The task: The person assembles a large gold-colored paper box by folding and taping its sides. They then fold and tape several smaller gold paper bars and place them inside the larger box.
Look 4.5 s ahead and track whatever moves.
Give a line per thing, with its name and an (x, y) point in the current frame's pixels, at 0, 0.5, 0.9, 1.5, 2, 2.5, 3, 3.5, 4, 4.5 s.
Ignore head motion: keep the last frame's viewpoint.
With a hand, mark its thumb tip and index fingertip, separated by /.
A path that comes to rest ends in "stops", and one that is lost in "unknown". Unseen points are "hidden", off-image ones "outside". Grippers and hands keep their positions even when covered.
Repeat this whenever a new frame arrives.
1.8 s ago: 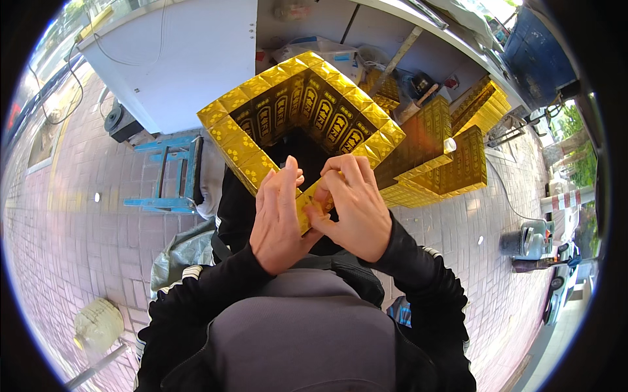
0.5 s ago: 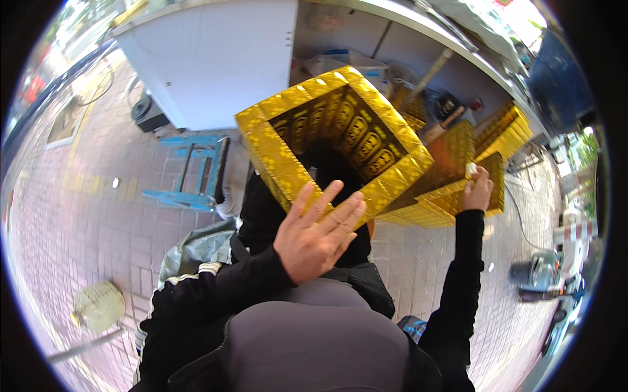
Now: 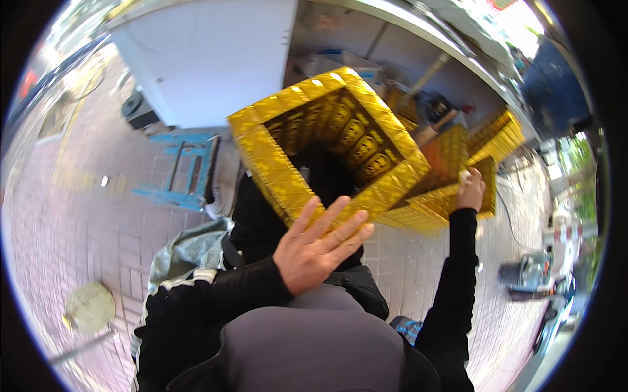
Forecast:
large gold paper box: (329, 152) (335, 150) (343, 154) (343, 154) (343, 154) (343, 154) (343, 154) (346, 178) (345, 178) (339, 172)
small clear tape roll: (464, 177) (464, 208) (447, 235) (442, 254) (454, 358) (460, 352) (480, 292) (478, 273) (480, 274) (475, 277)
left hand: (334, 247)/(367, 229) (343, 253)/(362, 225) (382, 228)/(395, 201) (363, 254)/(374, 250) (362, 384)/(345, 390) outside (411, 225)/(408, 221) (443, 160)/(407, 159) (436, 159)/(409, 151) (401, 166)/(414, 149)
right hand: (465, 183)/(471, 169) (453, 220)/(464, 178) (426, 246)/(431, 184) (403, 274)/(422, 255) (442, 387)/(444, 387) (458, 386)/(462, 377) (439, 303)/(465, 302) (437, 276)/(457, 277) (438, 277)/(459, 278) (433, 280)/(455, 280)

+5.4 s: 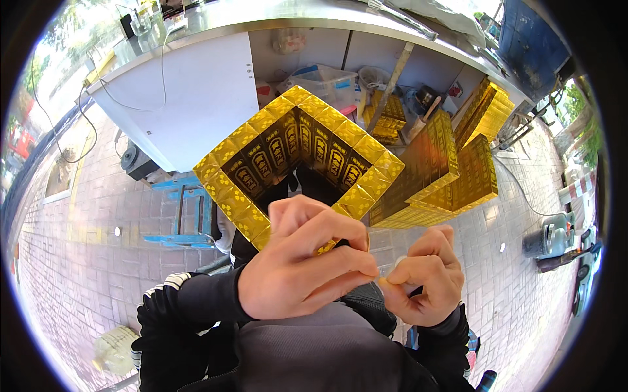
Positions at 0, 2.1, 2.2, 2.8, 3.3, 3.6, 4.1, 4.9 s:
large gold paper box: (298, 165) (301, 181) (302, 180) (299, 181) (296, 182) (296, 183) stops
small clear tape roll: (402, 271) (361, 171) (361, 170) (359, 168) (359, 169) (361, 170) (397, 169) (458, 150)
left hand: (358, 282)/(368, 271) (271, 90)/(261, 111) (271, 91)/(260, 111) (281, 98)/(261, 111) (253, 99)/(246, 95) (269, 99)/(268, 100) (287, 102)/(284, 99) (198, 136)/(200, 130)
right hand: (380, 280)/(385, 272) (347, 163)/(353, 160) (346, 163)/(353, 160) (344, 160)/(351, 157) (346, 161)/(353, 159) (347, 162)/(354, 160) (405, 158)/(406, 159) (456, 152)/(464, 136)

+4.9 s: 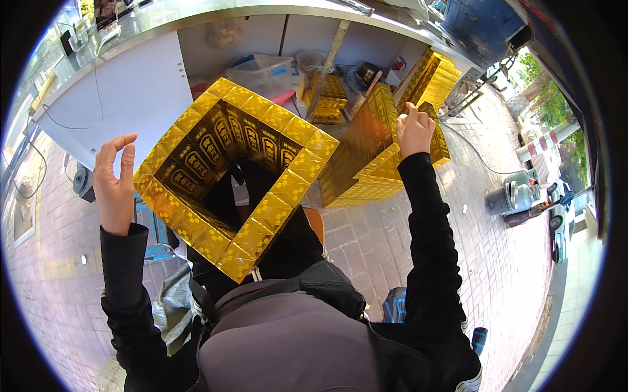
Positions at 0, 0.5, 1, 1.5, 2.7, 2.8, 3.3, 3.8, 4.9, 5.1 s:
large gold paper box: (235, 176) (235, 176) (238, 180) (472, 200) (356, 254) stops
stack of flat gold paper blanks: (443, 309) (443, 309) (443, 309) (443, 309) (435, 317) (434, 318) (434, 323) (485, 252) (235, 242) (235, 242)
small gold paper bar: hidden hidden hidden hidden hidden hidden hidden hidden (232, 183) (244, 174)
left hand: (129, 146)/(132, 140) (149, 148)/(146, 140) (162, 157)/(155, 136) (163, 90)/(157, 21) (239, 171)/(241, 151) (234, 172)/(237, 152) (239, 177)/(242, 159) (199, 181)/(186, 156) (231, 230)/(217, 180) (252, 218)/(240, 176)
right hand: (400, 122)/(407, 105) (387, 120)/(396, 106) (275, 144)/(302, 127) (534, 199)/(538, 196) (427, 282)/(435, 284) (429, 317)/(441, 319) (405, 316)/(414, 316) (478, 273)/(480, 266) (279, 187)/(277, 144) (242, 192)/(245, 143)

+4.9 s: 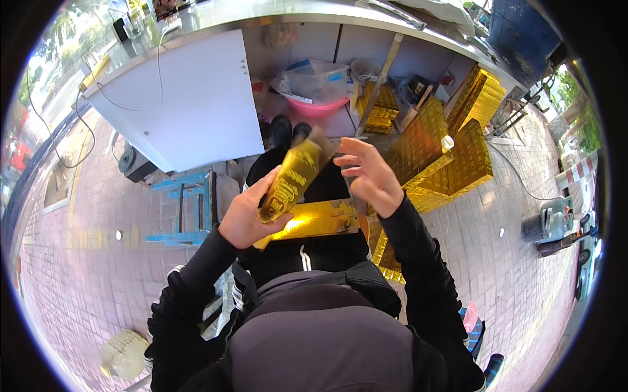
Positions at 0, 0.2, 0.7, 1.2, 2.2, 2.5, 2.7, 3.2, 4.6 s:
small gold paper bar: (294, 176) (314, 167) (321, 162) (288, 190) (287, 205) (292, 205) (291, 207) (308, 210) (326, 199)
left hand: (288, 220)/(281, 171) (314, 209)/(306, 170) (321, 227)/(312, 198) (311, 207)/(269, 161) (295, 232)/(292, 209) (298, 234)/(296, 211) (301, 230)/(294, 205) (307, 229)/(306, 217) (326, 286)/(353, 276)
right hand: (341, 184)/(342, 145) (313, 181)/(318, 139) (331, 162)/(340, 119) (308, 204)/(309, 177) (313, 223)/(303, 212) (315, 222)/(307, 210) (316, 221)/(307, 206) (324, 202)/(316, 187) (348, 152)/(307, 164)

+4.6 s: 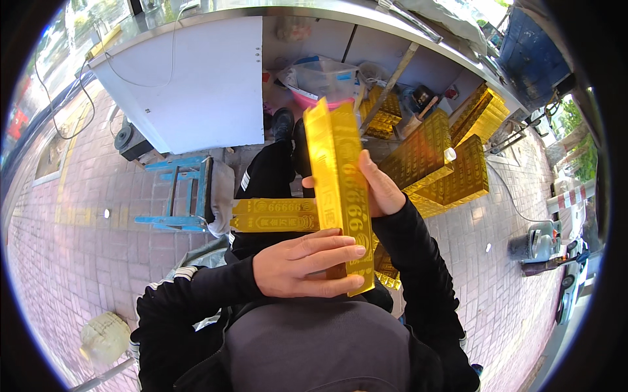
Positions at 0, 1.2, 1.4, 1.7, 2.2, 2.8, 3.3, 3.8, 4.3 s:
stack of flat gold paper blanks: (280, 216) (280, 216) (280, 216) (280, 216) (280, 216) (293, 219) (274, 210) (284, 225) (284, 225)
small gold paper bar: (339, 194) (302, 193) (303, 192) (306, 200) (311, 203) (281, 171) stops
small gold paper bar: hidden hidden hidden hidden hidden hidden hidden (285, 200) (238, 182)
left hand: (329, 282)/(359, 272) (300, 209)/(299, 199) (306, 215)/(304, 205) (312, 223)/(293, 199) (309, 222)/(298, 185) (322, 182)/(325, 157) (224, 160)/(215, 144) (258, 201)/(249, 163) (245, 197)/(232, 146)
right hand: (364, 151)/(319, 158) (326, 199)/(317, 183) (313, 193)/(310, 178) (308, 199)/(308, 184) (322, 195)/(314, 186) (300, 232)/(300, 204) (311, 228)/(314, 202) (322, 231)/(319, 210) (352, 216)/(358, 189)

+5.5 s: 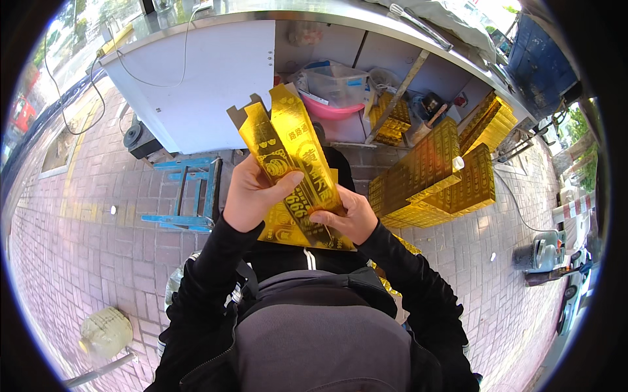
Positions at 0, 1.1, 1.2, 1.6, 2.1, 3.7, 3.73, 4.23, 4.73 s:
small gold paper bar: (292, 162) (305, 210) (313, 208) (311, 215) (325, 223) (320, 197) (320, 199) (320, 211) (313, 203)
left hand: (297, 176)/(292, 150) (307, 234)/(305, 209) (308, 232)/(307, 215) (315, 238)/(305, 218) (317, 249)/(306, 207) (312, 223)/(312, 208) (312, 223)/(314, 210) (321, 238)/(306, 209) (314, 221)/(327, 182)
right hand: (309, 217)/(315, 182) (321, 230)/(318, 219) (324, 228)/(319, 218) (319, 216)/(316, 198) (330, 216)/(328, 204) (330, 215)/(326, 200) (333, 214)/(329, 199) (322, 209)/(321, 195) (370, 193)/(367, 188)

